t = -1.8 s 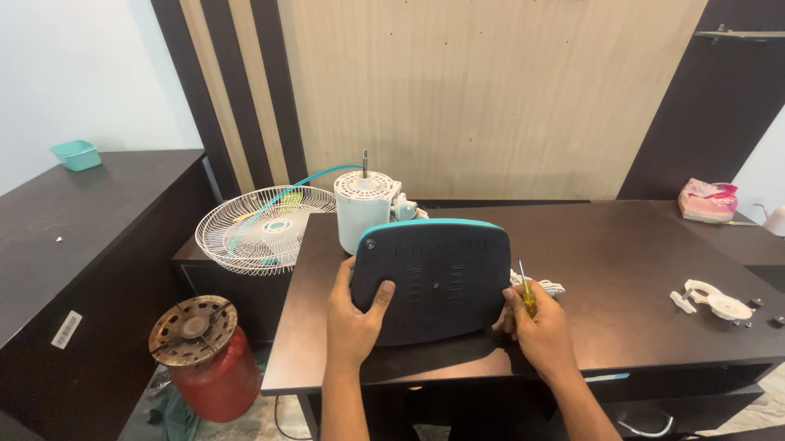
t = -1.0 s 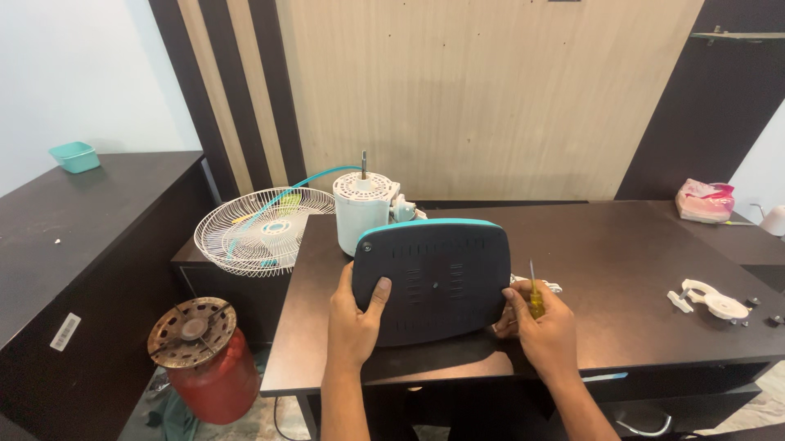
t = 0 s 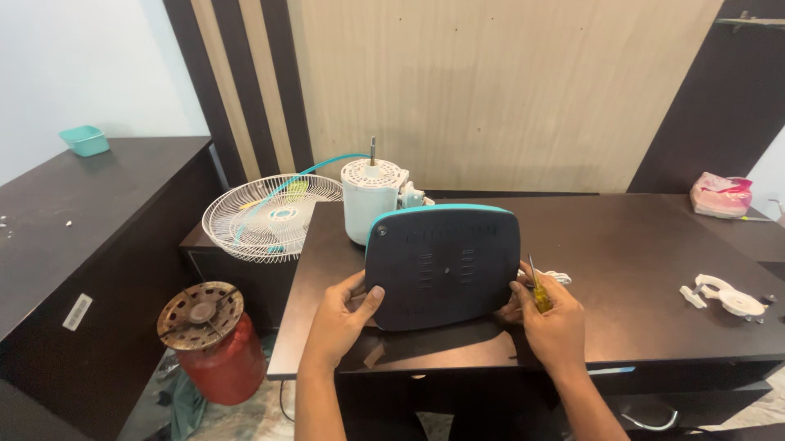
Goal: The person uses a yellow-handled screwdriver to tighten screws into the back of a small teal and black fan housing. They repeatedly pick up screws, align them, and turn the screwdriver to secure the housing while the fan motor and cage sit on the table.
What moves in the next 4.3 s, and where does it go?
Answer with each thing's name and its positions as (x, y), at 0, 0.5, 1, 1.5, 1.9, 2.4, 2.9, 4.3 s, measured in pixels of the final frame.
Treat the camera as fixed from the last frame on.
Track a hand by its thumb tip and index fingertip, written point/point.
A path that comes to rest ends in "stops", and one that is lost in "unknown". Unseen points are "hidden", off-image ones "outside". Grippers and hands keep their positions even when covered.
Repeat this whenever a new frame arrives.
yellow-handled screwdriver: (540, 292) (532, 294) (531, 290) (551, 286) (613, 293) (694, 302) (780, 311) (447, 306)
left hand: (383, 288)/(383, 270) (381, 282)/(381, 264) (384, 284)/(378, 274) (381, 291)/(372, 280) (373, 284)/(366, 269) (356, 272)/(366, 264) (351, 270)/(371, 271) (406, 311)/(402, 294)
right hand: (513, 285)/(516, 262) (510, 288)/(508, 276) (511, 285)/(510, 272) (533, 278)/(527, 267) (764, 298)/(769, 295) outside (730, 284)/(736, 282) (405, 302)/(403, 287)

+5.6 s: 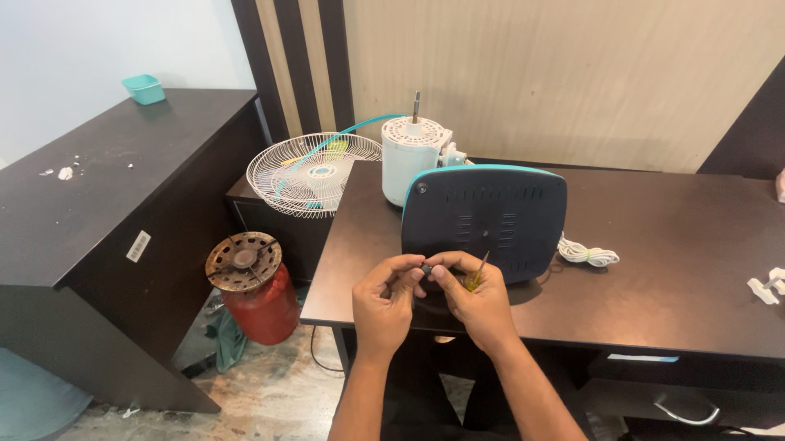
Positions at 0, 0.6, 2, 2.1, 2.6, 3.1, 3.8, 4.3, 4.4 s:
yellow-handled screwdriver: (475, 278) (462, 284) (467, 283) (467, 283) (470, 279) (471, 284) (471, 284) (467, 291) (461, 293)
left hand: (423, 269)/(423, 259) (440, 280)/(433, 271) (436, 283)/(437, 277) (435, 282)/(437, 276) (425, 274)/(425, 269) (426, 271)/(429, 265) (422, 270)/(420, 276) (409, 263)/(391, 232) (413, 265)/(399, 236)

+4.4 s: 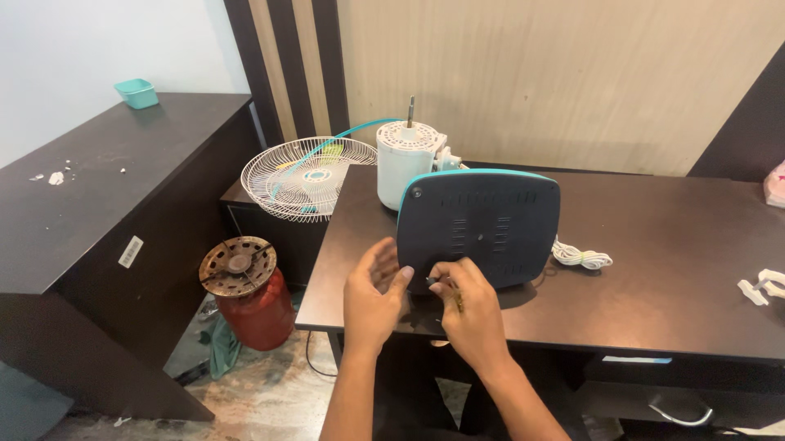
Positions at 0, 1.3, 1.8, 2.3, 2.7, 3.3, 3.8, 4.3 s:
yellow-handled screwdriver: (457, 298) (432, 307) (433, 307) (432, 307) (445, 300) (468, 286) (479, 306) (470, 315)
left hand: (409, 271)/(395, 242) (410, 276)/(406, 248) (410, 275)/(406, 250) (411, 275)/(408, 254) (415, 279)/(404, 246) (421, 289)/(437, 277) stops
right hand: (437, 285)/(434, 276) (435, 297)/(429, 283) (431, 294)/(432, 288) (430, 292)/(432, 290) (435, 290)/(443, 273) (433, 283)/(455, 270) (471, 307)/(470, 286) (466, 310)/(460, 302)

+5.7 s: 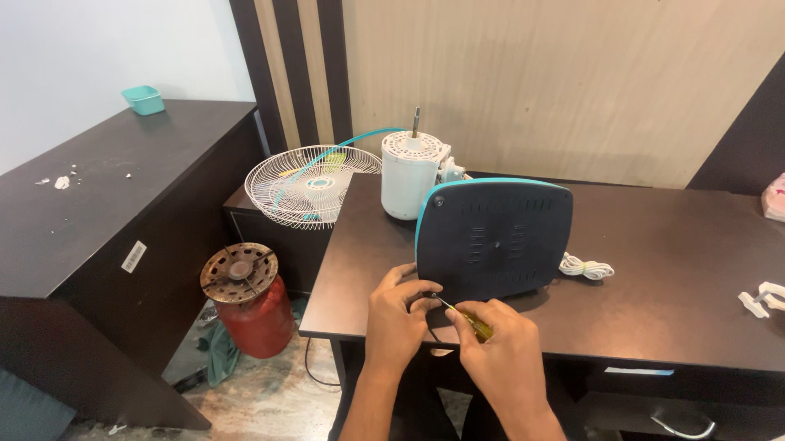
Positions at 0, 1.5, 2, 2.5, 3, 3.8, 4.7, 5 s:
yellow-handled screwdriver: (471, 322) (466, 325) (465, 326) (467, 327) (467, 327) (471, 324) (489, 301) (490, 298)
right hand: (452, 314)/(457, 307) (445, 321)/(453, 310) (449, 328)/(453, 305) (444, 320)/(450, 312) (448, 317)/(452, 311) (449, 312)/(457, 308) (483, 302)/(509, 277) (488, 296)/(515, 277)

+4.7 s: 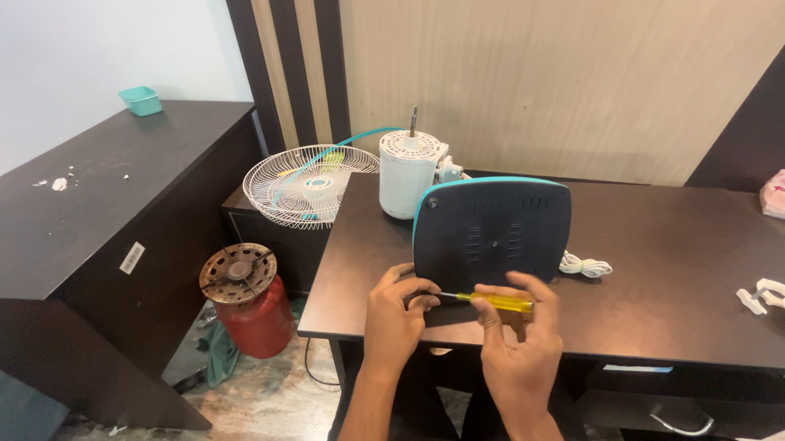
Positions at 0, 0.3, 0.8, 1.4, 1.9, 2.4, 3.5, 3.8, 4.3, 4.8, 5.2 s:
yellow-handled screwdriver: (488, 300) (488, 298) (479, 307) (464, 313) (454, 315) (459, 319) (456, 313) (453, 314) (455, 315) (448, 313) (442, 313)
right hand: (482, 301)/(508, 277) (487, 296)/(514, 277) (473, 309)/(498, 298) (461, 319)/(475, 312) (452, 321)/(463, 305) (470, 329)/(471, 299) (466, 320)/(470, 311) (468, 319)/(468, 315) (466, 318)/(470, 316) (460, 325)/(456, 319) (449, 326)/(448, 322)

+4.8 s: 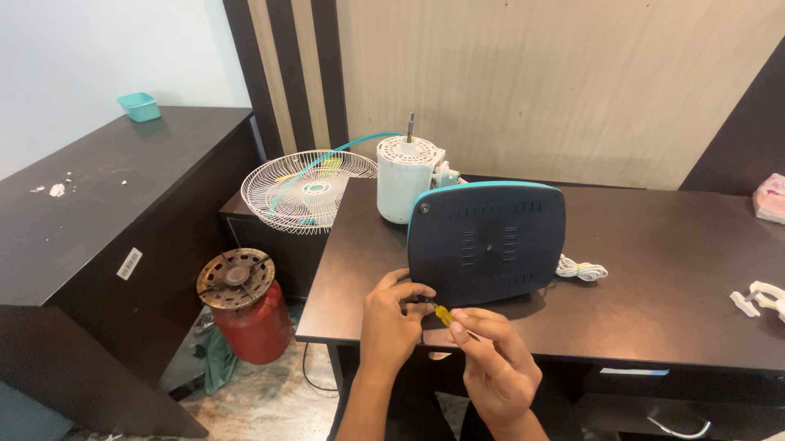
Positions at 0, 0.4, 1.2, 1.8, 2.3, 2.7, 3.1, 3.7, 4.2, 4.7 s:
yellow-handled screwdriver: (445, 316) (439, 317) (444, 314) (442, 313) (449, 309) (465, 306) (457, 308) (450, 314) (447, 322) (444, 317)
right hand: (457, 328)/(453, 323) (446, 329)/(445, 325) (462, 321)/(453, 312) (460, 321)/(448, 314) (449, 319)/(459, 304) (478, 311)/(489, 292) (468, 317)/(481, 304) (456, 323)/(462, 316) (450, 331)/(457, 329) (445, 333)/(447, 322)

